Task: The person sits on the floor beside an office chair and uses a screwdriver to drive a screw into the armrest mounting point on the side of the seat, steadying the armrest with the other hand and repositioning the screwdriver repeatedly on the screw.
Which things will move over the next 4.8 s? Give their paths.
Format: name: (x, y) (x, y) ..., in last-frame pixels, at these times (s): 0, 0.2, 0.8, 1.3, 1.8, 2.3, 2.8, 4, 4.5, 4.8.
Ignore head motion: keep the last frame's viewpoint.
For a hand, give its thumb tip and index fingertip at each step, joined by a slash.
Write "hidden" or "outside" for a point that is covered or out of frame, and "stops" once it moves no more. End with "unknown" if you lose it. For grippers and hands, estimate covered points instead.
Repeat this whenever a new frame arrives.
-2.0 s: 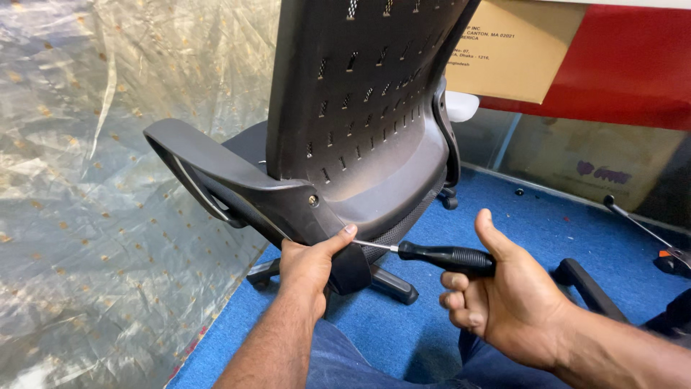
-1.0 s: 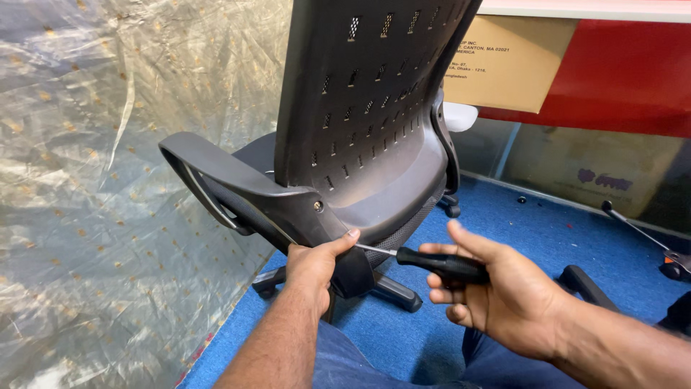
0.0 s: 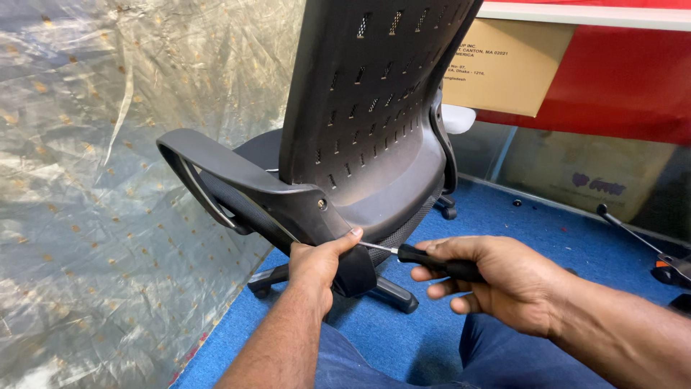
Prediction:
left hand: (360, 232)/(321, 234) (359, 232)/(322, 236) (358, 232)/(328, 233) (356, 233)/(324, 236) (357, 233)/(323, 236) (356, 233)/(321, 234) (356, 234)/(325, 237) (357, 234)/(331, 235) (358, 234)/(337, 232) (358, 233)/(326, 236)
right hand: (435, 239)/(421, 256) (448, 219)/(425, 245) (450, 220)/(422, 246) (435, 246)/(423, 247) (432, 262)/(415, 250) (436, 247)/(431, 269) (432, 250)/(412, 250) (418, 238)/(399, 255) (433, 229)/(415, 247) (418, 258)/(412, 252)

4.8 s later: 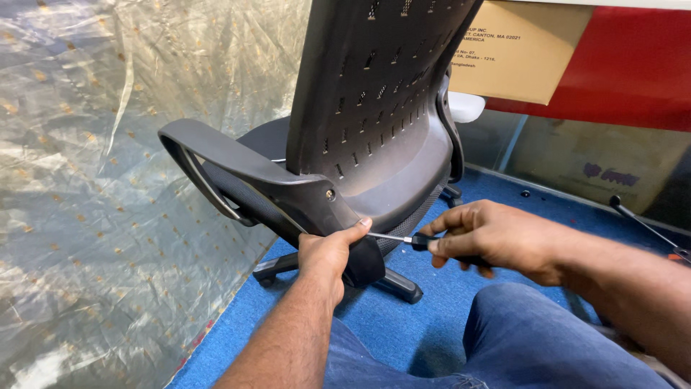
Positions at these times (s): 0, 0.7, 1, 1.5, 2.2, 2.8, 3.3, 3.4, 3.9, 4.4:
black-handled screwdriver: (430, 243) (436, 235) (437, 243) (435, 259) (430, 251) (436, 251) (437, 238) (437, 249) stops
right hand: (430, 248)/(423, 242) (458, 200)/(429, 228) (447, 245)/(423, 234) (433, 268)/(416, 243) (430, 250)/(434, 261) (447, 224)/(428, 246) (458, 200)/(428, 233) (452, 224)/(431, 245) (443, 227)/(435, 251) (452, 224)/(441, 245)

